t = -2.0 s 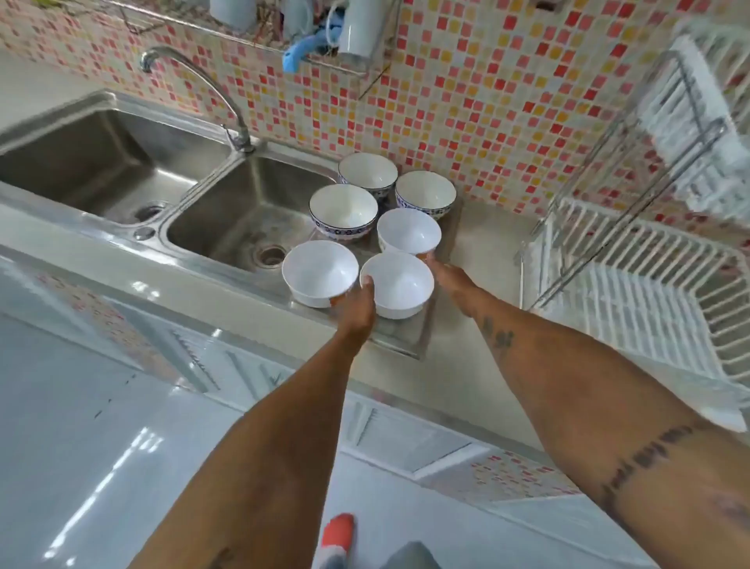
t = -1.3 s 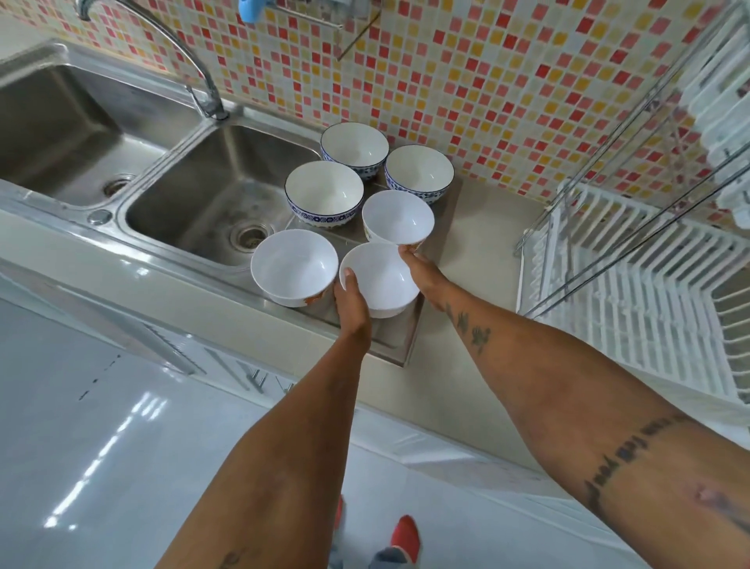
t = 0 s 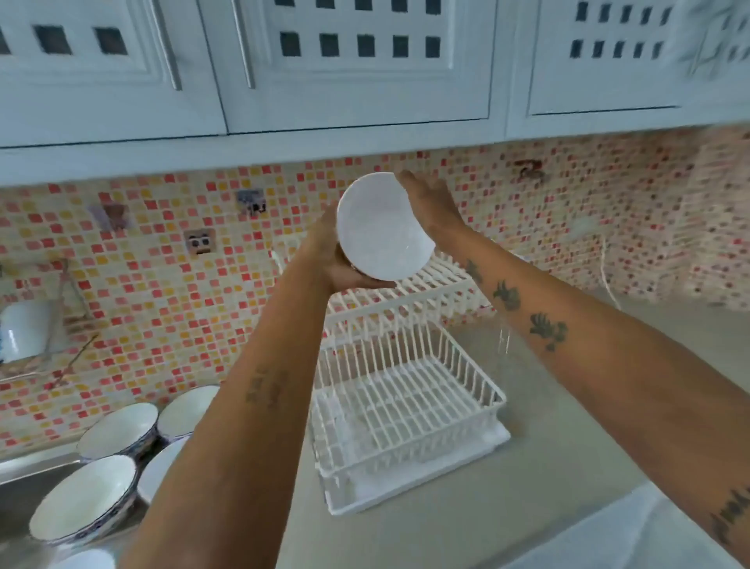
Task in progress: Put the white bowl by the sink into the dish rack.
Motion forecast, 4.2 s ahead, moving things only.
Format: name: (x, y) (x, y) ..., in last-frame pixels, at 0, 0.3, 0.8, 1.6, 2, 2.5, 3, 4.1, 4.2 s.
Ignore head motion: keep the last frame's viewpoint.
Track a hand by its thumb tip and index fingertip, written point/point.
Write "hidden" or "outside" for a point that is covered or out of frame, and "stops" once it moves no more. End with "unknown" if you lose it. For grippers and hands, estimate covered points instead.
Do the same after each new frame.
white bowl with cartoon print: (383, 228) (436, 231) (449, 259) (440, 273) stops
white bowl with cartoon print: (82, 561) (82, 561) (82, 561) (82, 561) (82, 561) (82, 561) outside (31, 437) (61, 360)
left hand: (359, 200)/(386, 216) (436, 197)/(417, 215) (464, 277)/(433, 249) (413, 227)/(392, 223) (147, 271)/(155, 274) outside outside outside/(4, 444) outside/(50, 361)
right hand: (398, 173)/(395, 202) (458, 176)/(444, 201) (453, 240)/(448, 244) (430, 212)/(430, 228) (221, 225)/(227, 250) (1, 450)/(7, 488) (70, 549)/(102, 548) (72, 367)/(76, 373) (100, 293)/(90, 307)

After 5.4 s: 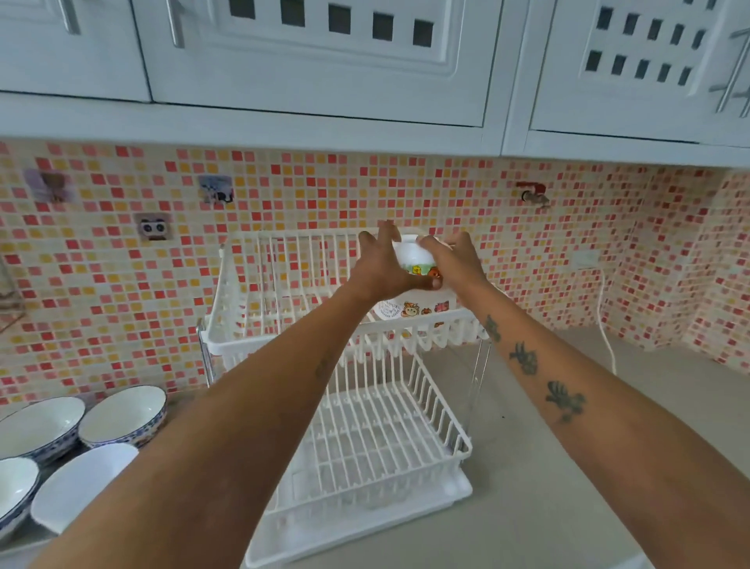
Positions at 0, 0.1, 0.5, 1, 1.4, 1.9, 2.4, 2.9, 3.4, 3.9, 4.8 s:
white bowl with cartoon print: (415, 260) (416, 265) (420, 284) stops
white bowl with cartoon print: (82, 485) (82, 485) (82, 485) (82, 485) (82, 485) (82, 485) (73, 485) (75, 485) (6, 390) (130, 220) (429, 239)
left hand: (438, 285)/(398, 237) (437, 295)/(399, 246) (429, 310)/(399, 258) (320, 216)/(295, 219) outside outside (32, 497)/(49, 502) (48, 496)/(51, 505) outside/(3, 394) (134, 204)/(198, 207) (445, 257)/(408, 220)
right hand: (420, 237)/(440, 242) (421, 245)/(438, 246) (418, 265)/(429, 262) (346, 232)/(361, 223) outside/(8, 261) (29, 418)/(44, 446) (98, 434)/(119, 443) (101, 436)/(115, 456) (54, 329)/(85, 329) (214, 163)/(205, 164) (429, 214)/(442, 223)

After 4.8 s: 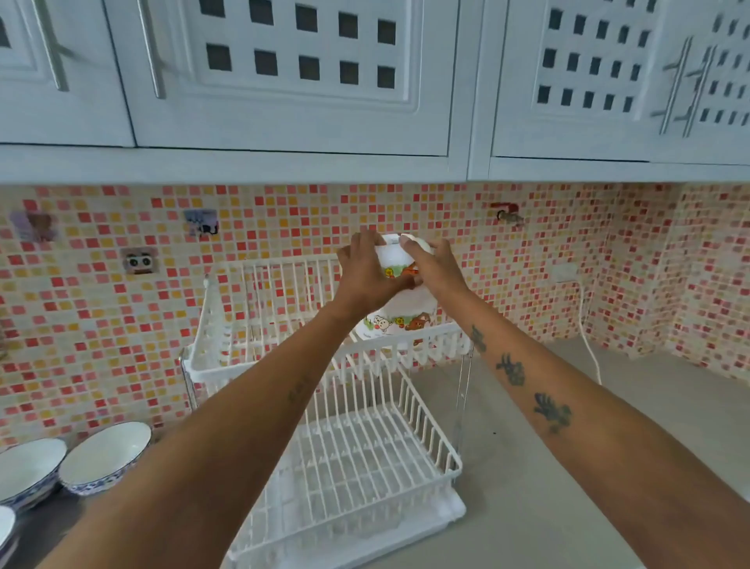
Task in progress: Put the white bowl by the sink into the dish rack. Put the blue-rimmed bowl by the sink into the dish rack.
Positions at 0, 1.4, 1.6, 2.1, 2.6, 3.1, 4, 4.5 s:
white bowl with cartoon print: (398, 260) (397, 297) stops
blue-rimmed patterned bowl: (6, 534) (6, 534) (6, 534) (6, 534) (6, 534) outside outside (274, 252)
left hand: (419, 277)/(383, 243) (365, 288)/(345, 266) (283, 261)/(271, 260) outside outside outside outside (172, 206)/(237, 232)
right hand: (402, 237)/(417, 244) (392, 256)/(419, 251) (300, 236)/(327, 222) outside outside/(2, 496) outside outside/(2, 301) (299, 194)/(275, 187)

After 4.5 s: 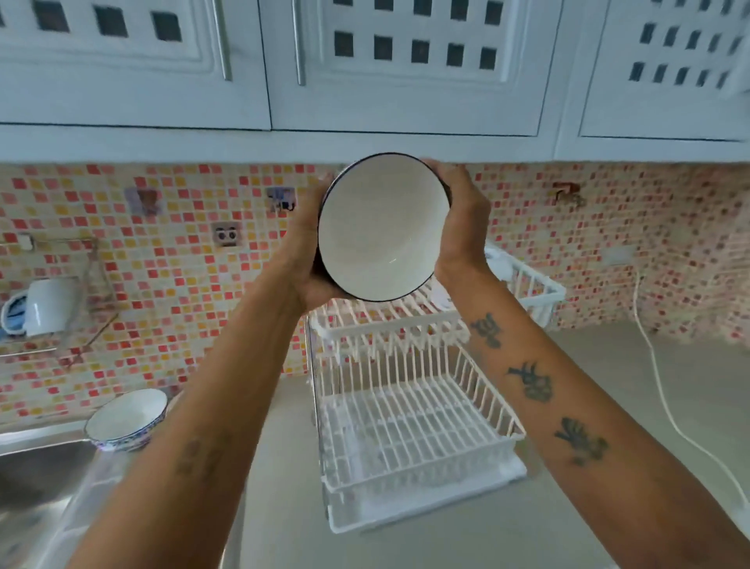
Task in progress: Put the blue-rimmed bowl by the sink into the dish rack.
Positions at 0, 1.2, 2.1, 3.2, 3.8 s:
blue-rimmed patterned bowl: (383, 226) (390, 292) (378, 314) stops
left hand: (331, 183)/(378, 206) (409, 315)/(374, 270) (387, 259)/(352, 247) (148, 412)/(151, 426) (184, 418)/(182, 420)
right hand: (436, 173)/(414, 166) (400, 277)/(399, 286) (392, 235)/(387, 238) (198, 384)/(228, 390) (216, 418)/(231, 411)

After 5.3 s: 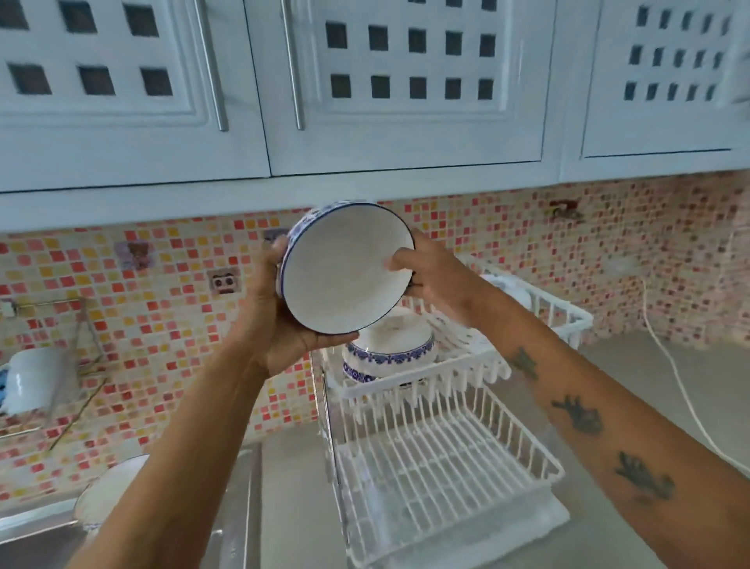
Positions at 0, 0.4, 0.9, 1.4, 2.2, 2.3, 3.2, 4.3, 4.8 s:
blue-rimmed patterned bowl: (347, 269) (401, 280) (397, 309) (397, 320) (401, 323) (400, 337) stops
blue-rimmed patterned bowl: (110, 493) (110, 493) (110, 493) (110, 493) (110, 493) (110, 493) (110, 493) (115, 493) (119, 420)
left hand: (292, 245)/(344, 258) (428, 309)/(380, 253) (423, 340)/(379, 289) (418, 349)/(376, 298) (427, 333)/(368, 275) (409, 306)/(348, 265) outside (93, 525)/(77, 514) (46, 430)/(122, 407)
right hand: (382, 264)/(374, 242) (425, 234)/(407, 252) (408, 278)/(404, 293) (404, 295)/(399, 313) (405, 281)/(415, 273) (408, 267)/(411, 257) (111, 439)/(125, 442) (135, 509)/(147, 476) (176, 409)/(138, 365)

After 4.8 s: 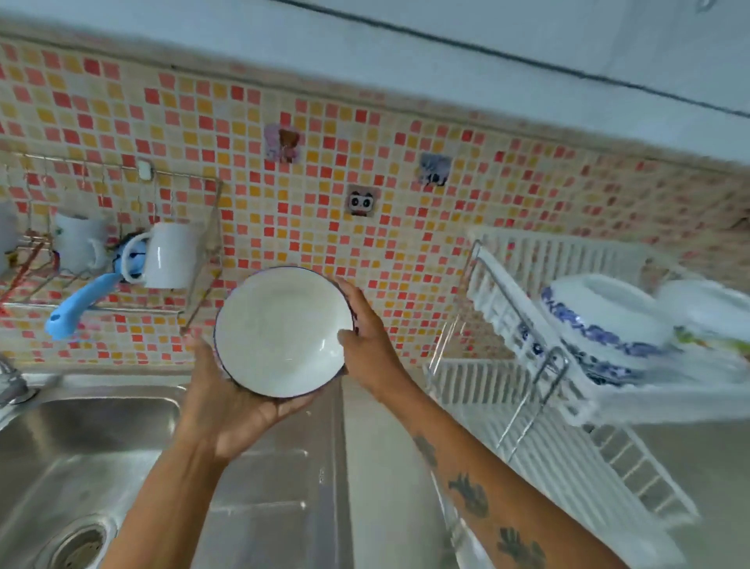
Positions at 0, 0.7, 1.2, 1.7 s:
blue-rimmed patterned bowl: (285, 332) outside (671, 286) (642, 309)
left hand: (216, 321)/(280, 316) outside/(693, 213) (720, 347)/(637, 253) (692, 367)/(613, 271)
right hand: (345, 338)/(320, 278) outside (735, 255)/(646, 281) (661, 285)/(626, 310)

